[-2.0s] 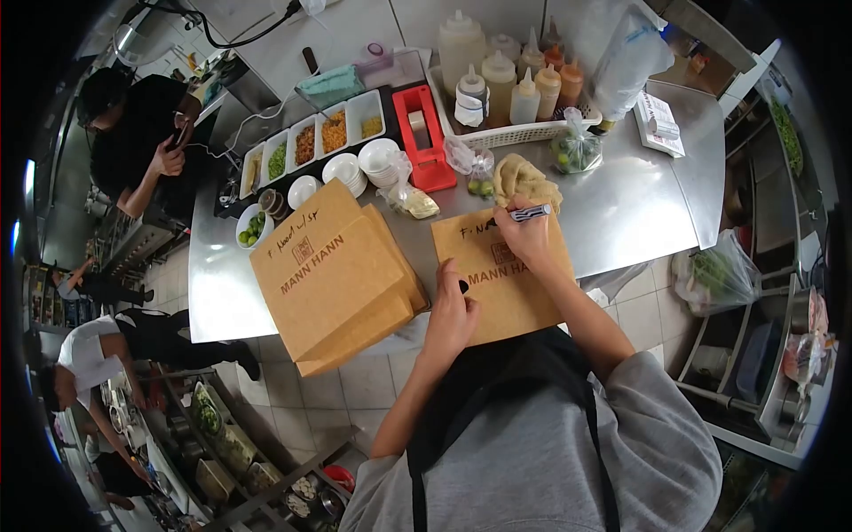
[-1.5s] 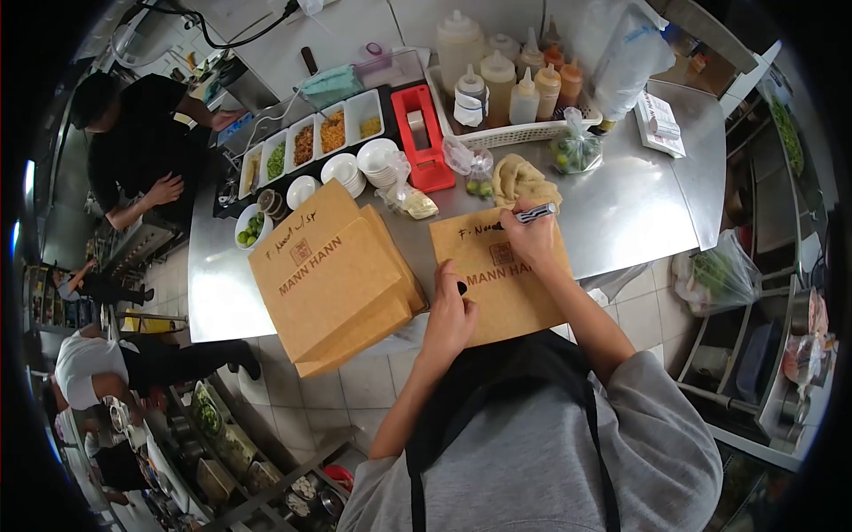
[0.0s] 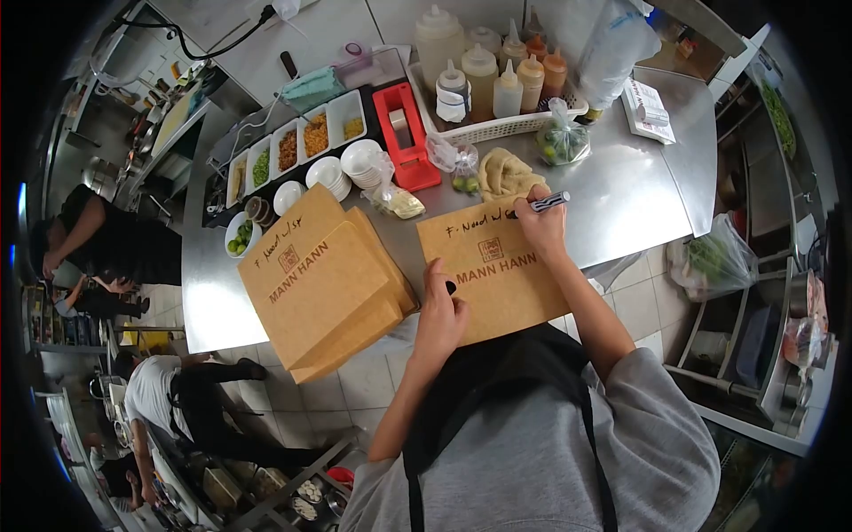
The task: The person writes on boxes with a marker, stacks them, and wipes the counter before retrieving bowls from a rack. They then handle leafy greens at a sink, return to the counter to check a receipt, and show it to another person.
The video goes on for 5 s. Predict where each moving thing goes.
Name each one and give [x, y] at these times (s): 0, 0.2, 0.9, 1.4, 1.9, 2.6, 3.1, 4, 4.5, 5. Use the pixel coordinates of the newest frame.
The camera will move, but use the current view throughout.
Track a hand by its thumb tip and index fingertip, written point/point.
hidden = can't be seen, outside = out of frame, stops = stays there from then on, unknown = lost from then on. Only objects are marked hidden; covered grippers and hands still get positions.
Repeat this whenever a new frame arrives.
brown Mann Hann box: [493, 269] [493, 268] [496, 269] [520, 258] [618, 216] [627, 214] stops
stack of brown Mann Hann boxes: [322, 282] [322, 282] [322, 282] [322, 282] [322, 282] [322, 282] [322, 282] [317, 283] [384, 290] [542, 243]
black marker: [547, 202] [551, 202] [581, 259] [602, 255] [686, 211] [561, 219] [520, 227] hidden hidden hidden
black marker cap: [450, 286] [450, 286] [429, 286] [441, 275] [553, 263] [519, 265] [486, 236] hidden hidden hidden
left hand: [454, 302]/[443, 268] [455, 303]/[443, 267] [451, 293]/[434, 284] [467, 271]/[451, 269] [571, 265]/[560, 261] [532, 273]/[523, 248] [492, 254]/[456, 215] [247, 311]/[278, 291] [301, 328]/[334, 305] [440, 275]/[480, 267]
right hand: [522, 200]/[532, 210] [526, 199]/[535, 210] [564, 235]/[558, 227] [584, 237]/[584, 223] [674, 192]/[673, 185] [525, 240]/[540, 240] [480, 232]/[494, 230] [355, 240]/[364, 226] [445, 271]/[440, 237] [629, 241]/[610, 227]

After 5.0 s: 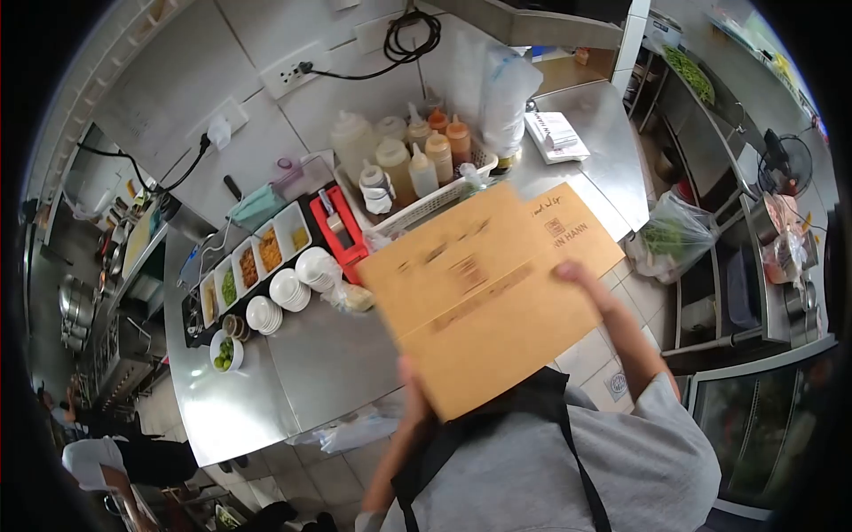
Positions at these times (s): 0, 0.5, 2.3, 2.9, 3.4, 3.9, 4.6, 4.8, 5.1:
stack of brown Mann Hann boxes: [479, 299] [571, 218] [580, 180] stops
left hand: [398, 353]/[433, 336] [516, 246]/[522, 238] unknown
right hand: [554, 270]/[539, 262] [625, 209]/[602, 217] unknown

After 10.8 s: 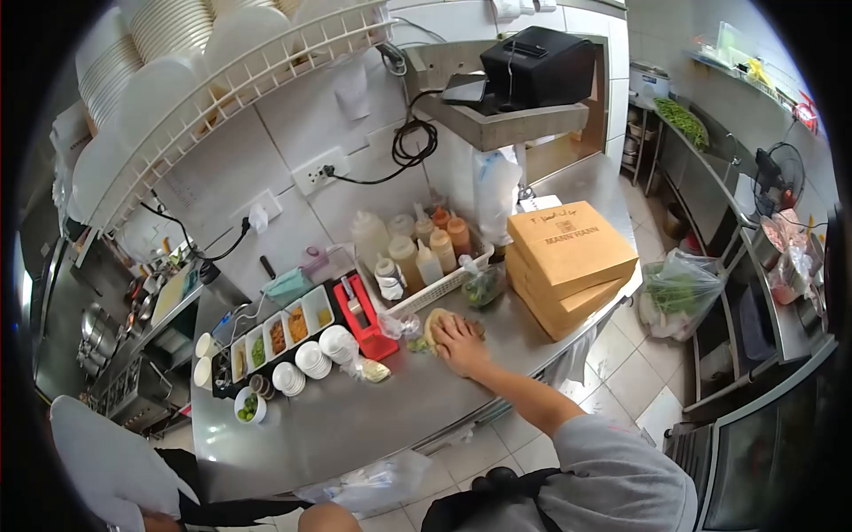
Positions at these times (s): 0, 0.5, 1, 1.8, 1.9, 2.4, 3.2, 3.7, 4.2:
beige wiping cloth: hidden [447, 330] [442, 331] [442, 329] [442, 329] [453, 340] [350, 444] [314, 462] [265, 476]

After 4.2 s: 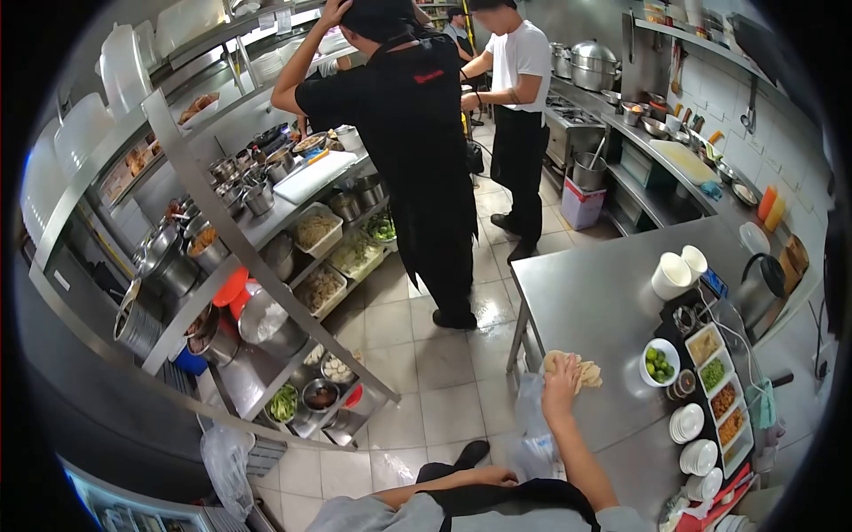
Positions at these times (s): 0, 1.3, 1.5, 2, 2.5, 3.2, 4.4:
beige wiping cloth: [571, 370] [556, 344] [505, 388] [501, 423] [518, 427] [617, 394] [604, 380]
left hand: [516, 486]/[515, 486] [494, 458]/[497, 455] [502, 455]/[506, 452] [517, 464]/[517, 464] [508, 478]/[524, 472] [480, 459]/[492, 451] [499, 458]/[513, 447]
right hand: [547, 380]/[547, 380] [539, 349]/[539, 337] [513, 383]/[508, 381] [512, 412]/[495, 430] [525, 419]/[524, 425] [646, 384]/[645, 381] [583, 398]/[596, 379]

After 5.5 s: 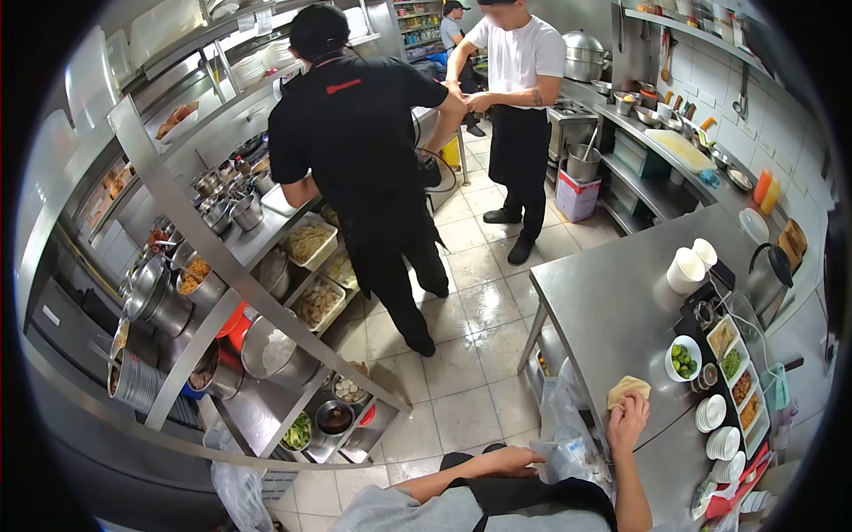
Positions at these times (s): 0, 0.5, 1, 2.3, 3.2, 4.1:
beige wiping cloth: [628, 394] [628, 395] [629, 395] [620, 400] outside outside
left hand: [534, 475]/[545, 461] [538, 476]/[548, 464] [541, 476]/[552, 464] [544, 482]/[557, 472] [579, 524]/[587, 518] [683, 509]/[688, 498]
right hand: [620, 410]/[623, 405] [618, 411]/[624, 403] [618, 411]/[625, 403] [603, 422]/[604, 419] outside outside

